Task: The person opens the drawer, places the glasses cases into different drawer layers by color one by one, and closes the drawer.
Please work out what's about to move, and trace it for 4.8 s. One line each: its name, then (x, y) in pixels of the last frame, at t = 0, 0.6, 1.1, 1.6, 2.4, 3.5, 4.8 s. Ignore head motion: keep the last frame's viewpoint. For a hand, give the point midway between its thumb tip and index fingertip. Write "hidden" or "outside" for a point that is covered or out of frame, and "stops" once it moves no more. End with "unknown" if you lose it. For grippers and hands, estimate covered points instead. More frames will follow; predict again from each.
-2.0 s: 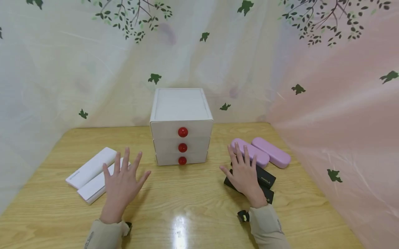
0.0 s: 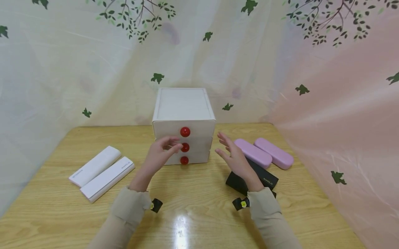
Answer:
left hand: (182, 143) (187, 136) (188, 134) (189, 134) (189, 134) (190, 135) (189, 141)

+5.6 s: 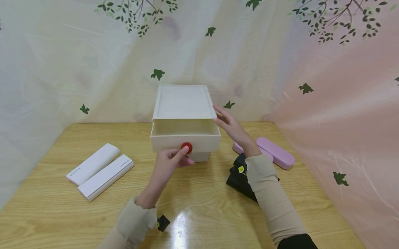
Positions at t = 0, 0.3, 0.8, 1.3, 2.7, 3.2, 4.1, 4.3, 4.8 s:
white plastic drawer with red knob: (186, 139) (186, 144) (186, 151) (186, 157) (186, 166) stops
left hand: (190, 153) (191, 158) (191, 166) (192, 172) (191, 182) (189, 182) (164, 183) (160, 184) (153, 184)

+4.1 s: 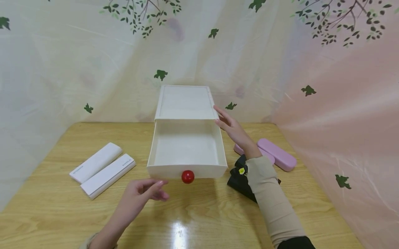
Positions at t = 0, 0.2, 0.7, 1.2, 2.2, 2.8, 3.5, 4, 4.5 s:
white glasses case: (108, 176) (108, 176) (108, 176) (108, 176) (108, 176) (109, 176) (111, 170) (112, 163) (110, 149)
left hand: (166, 182) (161, 183) (154, 182) (137, 176) (119, 172) (118, 173) (120, 168) (121, 161) (116, 149)

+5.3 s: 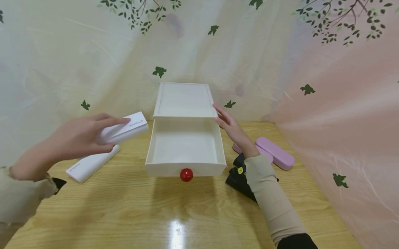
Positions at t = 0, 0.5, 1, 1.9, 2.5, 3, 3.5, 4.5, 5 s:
white glasses case: (113, 133) (137, 129) (159, 126) (188, 128) (190, 137) (187, 141) (186, 141) (188, 135) (187, 132)
left hand: (122, 133) (145, 131) (166, 128) (193, 131) (194, 139) (192, 143) (192, 143) (188, 138) (188, 135)

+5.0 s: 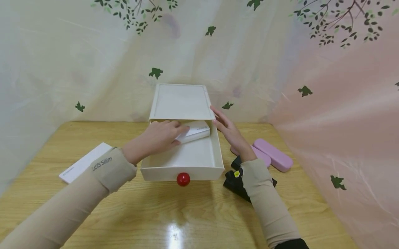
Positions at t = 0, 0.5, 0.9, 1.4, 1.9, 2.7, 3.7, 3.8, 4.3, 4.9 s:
left hand: (185, 137) (184, 136) (184, 136) (179, 134) (170, 134) (141, 136) (106, 157) (103, 158) (95, 164) (92, 166)

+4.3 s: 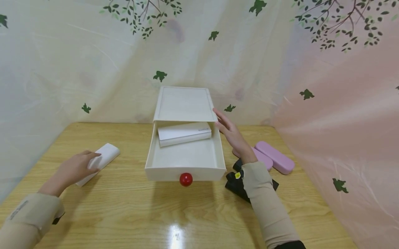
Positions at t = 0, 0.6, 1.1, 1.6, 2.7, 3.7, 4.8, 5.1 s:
white glasses case: (94, 164) (94, 164) (94, 164) (97, 160) (101, 145) (135, 134) (176, 138) (182, 141)
left hand: (100, 164) (98, 165) (98, 165) (101, 160) (103, 145) (136, 138) (175, 140) (181, 143)

